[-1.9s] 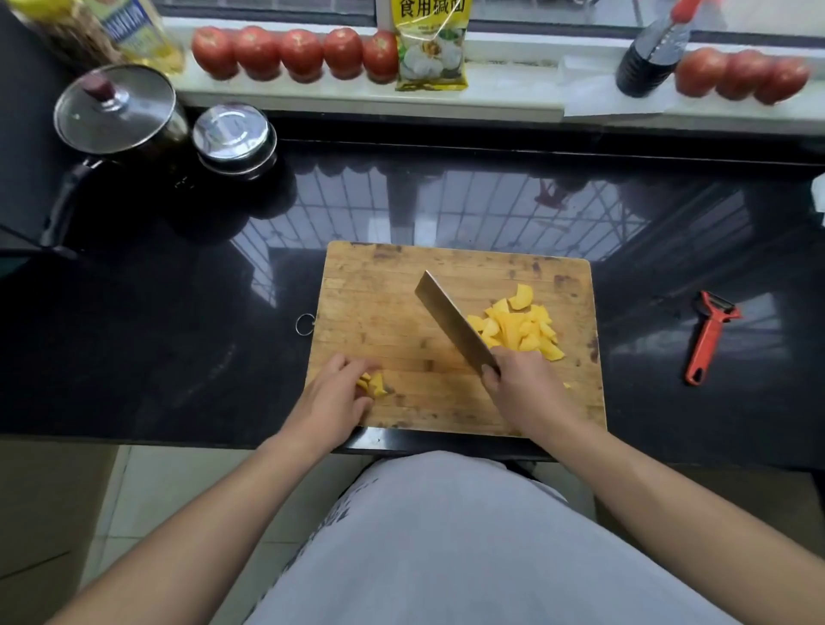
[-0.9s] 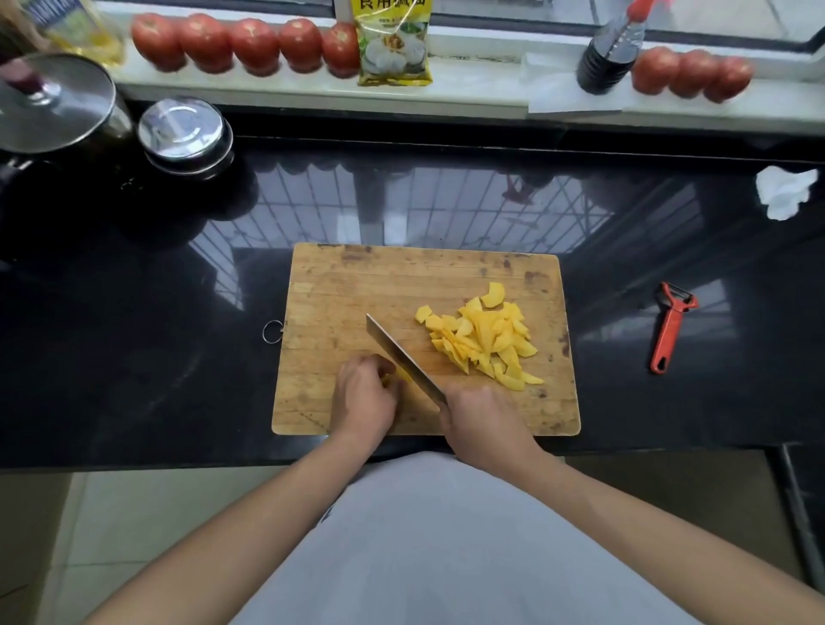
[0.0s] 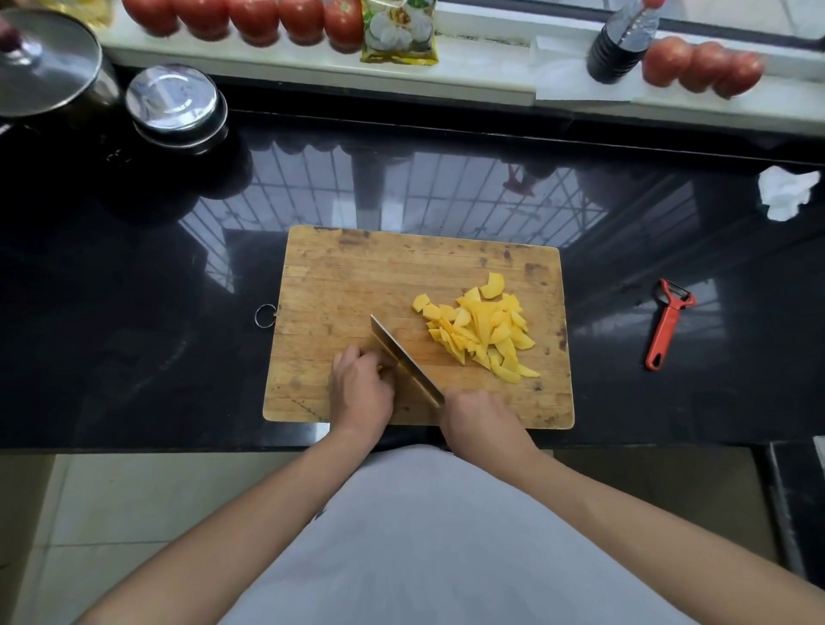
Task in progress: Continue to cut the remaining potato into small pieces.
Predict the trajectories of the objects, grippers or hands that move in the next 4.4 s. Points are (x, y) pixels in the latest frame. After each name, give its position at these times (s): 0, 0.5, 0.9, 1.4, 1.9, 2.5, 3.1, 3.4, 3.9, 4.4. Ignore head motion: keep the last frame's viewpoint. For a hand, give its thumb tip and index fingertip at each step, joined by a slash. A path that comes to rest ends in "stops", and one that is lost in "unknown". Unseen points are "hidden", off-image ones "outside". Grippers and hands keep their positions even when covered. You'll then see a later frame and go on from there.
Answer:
steel cleaver with wooden handle: (411, 365) (412, 357) (406, 362) (406, 360) (427, 330) (439, 345) (421, 356) (421, 353) (416, 355) (407, 350)
left hand: (386, 369)/(392, 366) (393, 367)/(391, 366) (386, 368)/(391, 365) (341, 373)/(342, 355) (378, 372)/(377, 360) (373, 331)/(378, 329) (390, 356)/(392, 356) (372, 371)/(380, 371) (383, 358)/(390, 364) (386, 359)/(393, 371)
right hand: (449, 403)/(444, 408) (450, 401)/(449, 411) (446, 404)/(442, 411) (436, 398)/(436, 408) (454, 371)/(455, 383) (457, 386)/(455, 393) (448, 396)/(445, 405) (451, 388)/(448, 400) (459, 384)/(461, 400) (440, 390)/(441, 399)

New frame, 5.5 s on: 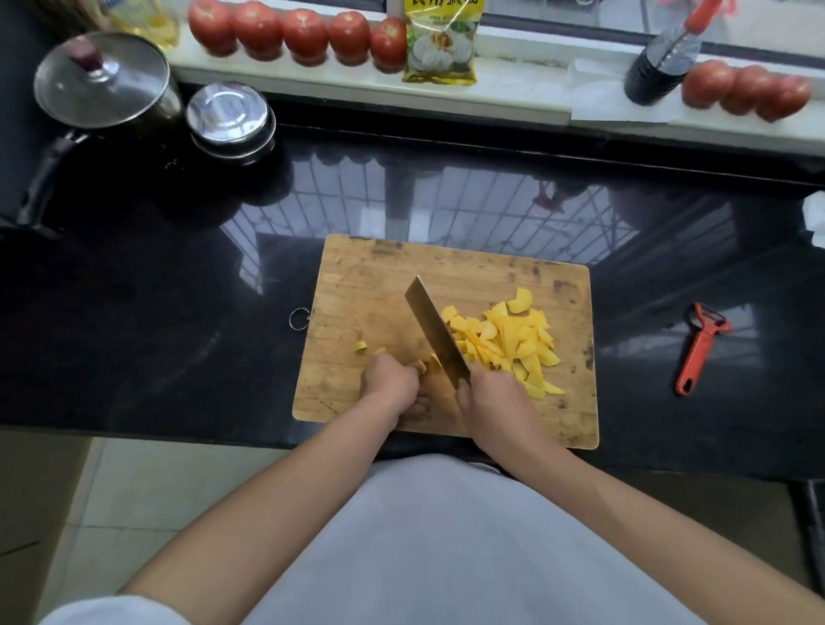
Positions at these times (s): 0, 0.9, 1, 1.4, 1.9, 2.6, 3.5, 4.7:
steel cleaver with wooden handle: (440, 334) (508, 373) (515, 383) (522, 380) (523, 388) (534, 381) (549, 387) (481, 389)
left hand: (412, 363)/(414, 377) (351, 353)/(371, 329) (364, 329)/(383, 316) (526, 387)/(517, 368) (512, 364)/(521, 362) (490, 364)/(524, 355) (503, 319)/(503, 277) (422, 365)/(443, 364)
right hand: (463, 378)/(463, 388) (574, 395)/(571, 396) (586, 395)/(581, 394) (579, 396)/(567, 393) (559, 407)/(557, 398) (572, 411)/(574, 401) (612, 432)/(614, 427) (537, 482)/(519, 431)

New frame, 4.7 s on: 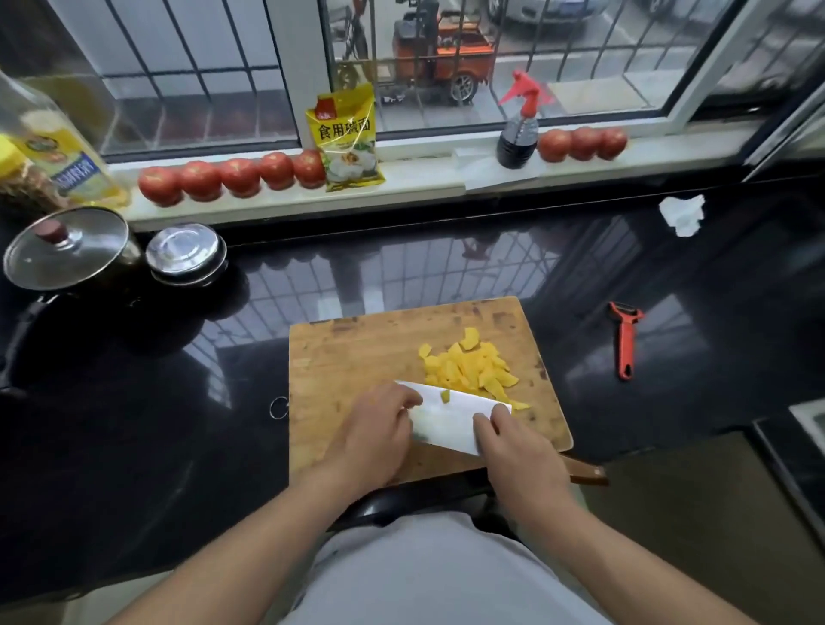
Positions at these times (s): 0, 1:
steel cleaver with wooden handle: (456, 420) (370, 367)
left hand: (398, 411)/(416, 406) (251, 448)/(256, 417)
right hand: (528, 490)/(498, 447) (355, 419)/(360, 397)

